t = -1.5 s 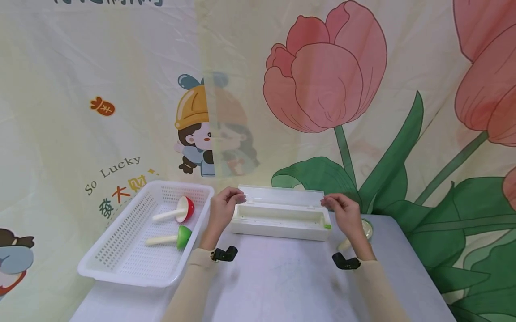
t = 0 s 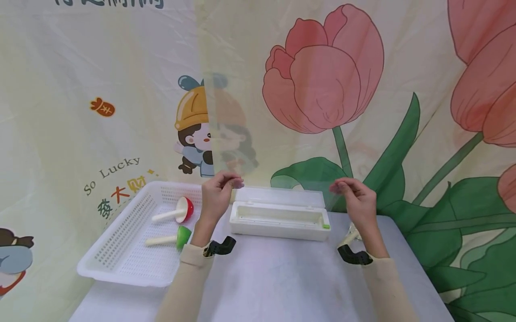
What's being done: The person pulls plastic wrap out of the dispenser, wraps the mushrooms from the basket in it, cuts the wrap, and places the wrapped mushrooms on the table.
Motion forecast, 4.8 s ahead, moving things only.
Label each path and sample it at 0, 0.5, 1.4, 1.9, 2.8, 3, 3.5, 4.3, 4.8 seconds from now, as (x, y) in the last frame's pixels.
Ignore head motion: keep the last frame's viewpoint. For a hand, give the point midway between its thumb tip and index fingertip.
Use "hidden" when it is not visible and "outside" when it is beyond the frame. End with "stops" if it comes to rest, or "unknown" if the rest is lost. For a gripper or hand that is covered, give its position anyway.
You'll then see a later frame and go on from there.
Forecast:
clear plastic wrap sheet: (285, 191) (287, 207) (283, 254) (279, 268) (273, 280) (277, 276) stops
left hand: (238, 179) (233, 200) (229, 280) (235, 315) (221, 272) (207, 249) (178, 208) (166, 233) (164, 240)
right hand: (337, 183) (345, 201) (338, 272) (323, 312) (300, 292) (302, 293) (312, 291) (316, 294) (316, 294)

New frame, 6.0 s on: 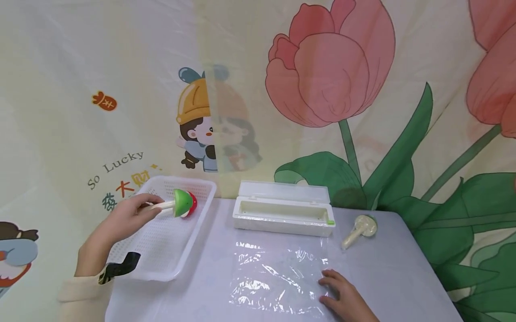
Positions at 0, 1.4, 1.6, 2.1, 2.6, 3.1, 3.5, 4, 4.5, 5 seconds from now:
green-capped toy mushroom: (173, 204) (285, 247) (290, 256) (293, 263) (291, 265) stops
left hand: (158, 209) (275, 251) (281, 259) (285, 266) (282, 268) (267, 271) (255, 275) (239, 293) (229, 305) (225, 306)
right hand: (317, 295) (315, 296) (316, 296) (316, 296) (315, 298) (317, 302) (319, 304) (322, 307) (327, 316) (330, 318)

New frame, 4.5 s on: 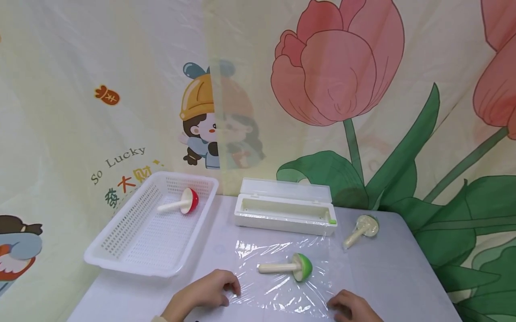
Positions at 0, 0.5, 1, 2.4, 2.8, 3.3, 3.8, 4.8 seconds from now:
clear plastic wrap sheet: (284, 274) (284, 273) (285, 272) (275, 259) (274, 257) (273, 256) (274, 254) (278, 251)
left hand: (230, 303) (227, 304) (230, 303) (233, 304) (231, 305) (231, 305) (239, 274) (247, 247)
right hand: (327, 315) (331, 317) (335, 308) (316, 251) (306, 248) (300, 249) (297, 251) (298, 254)

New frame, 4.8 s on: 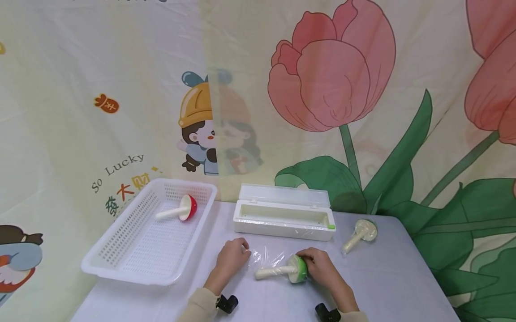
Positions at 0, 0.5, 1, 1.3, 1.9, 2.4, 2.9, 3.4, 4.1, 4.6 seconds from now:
green-capped toy mushroom: (288, 270) (289, 271) (288, 272) (288, 268) (289, 265) (286, 256) (283, 248) (281, 245) (286, 250) (287, 251)
clear plastic wrap sheet: (277, 256) (278, 254) (278, 253) (280, 252) (280, 251) (278, 246) (274, 243) (272, 241) (276, 242) (276, 243)
left hand: (246, 253) (261, 269) (260, 282) (264, 279) (262, 277) (262, 267) (261, 259) (261, 256) (263, 258) (264, 259)
right hand: (297, 259) (299, 259) (308, 262) (298, 272) (294, 266) (292, 251) (289, 239) (286, 242) (319, 229) (327, 227)

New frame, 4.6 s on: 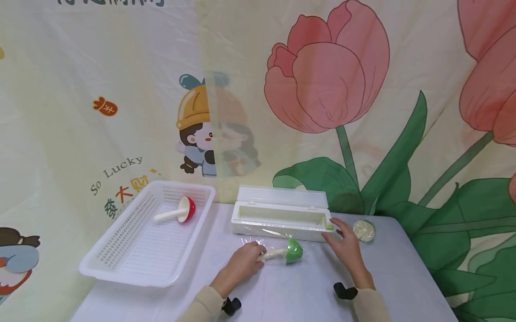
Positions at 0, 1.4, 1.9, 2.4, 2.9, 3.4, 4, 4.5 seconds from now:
green-capped toy mushroom: (285, 252) (297, 243) stops
clear plastic wrap sheet: (274, 244) (285, 247) stops
green sliding cutter tab: (329, 227) (329, 227) (329, 226) (329, 226) (328, 226) (327, 225) (319, 226) (310, 225)
left hand: (262, 260) (325, 224) (327, 227) (326, 228) (325, 228) (325, 228) (316, 227) (307, 227)

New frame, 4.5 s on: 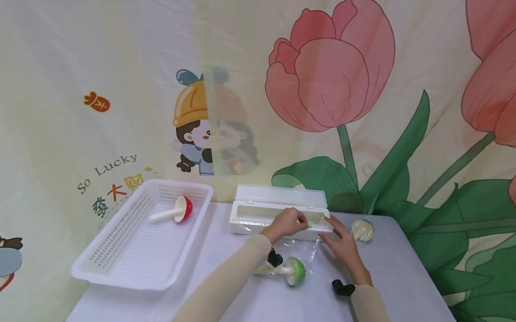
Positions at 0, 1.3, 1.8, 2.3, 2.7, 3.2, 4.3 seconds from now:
green sliding cutter tab: (310, 224) (295, 223) (280, 222) (262, 221) (255, 220) (240, 219) (234, 219)
left hand: (306, 227) (293, 226) (278, 225) (259, 223) (252, 221) (237, 220) (260, 260)
right hand: (322, 227) (319, 230) (319, 230) (319, 230) (319, 229) (319, 230) (305, 256)

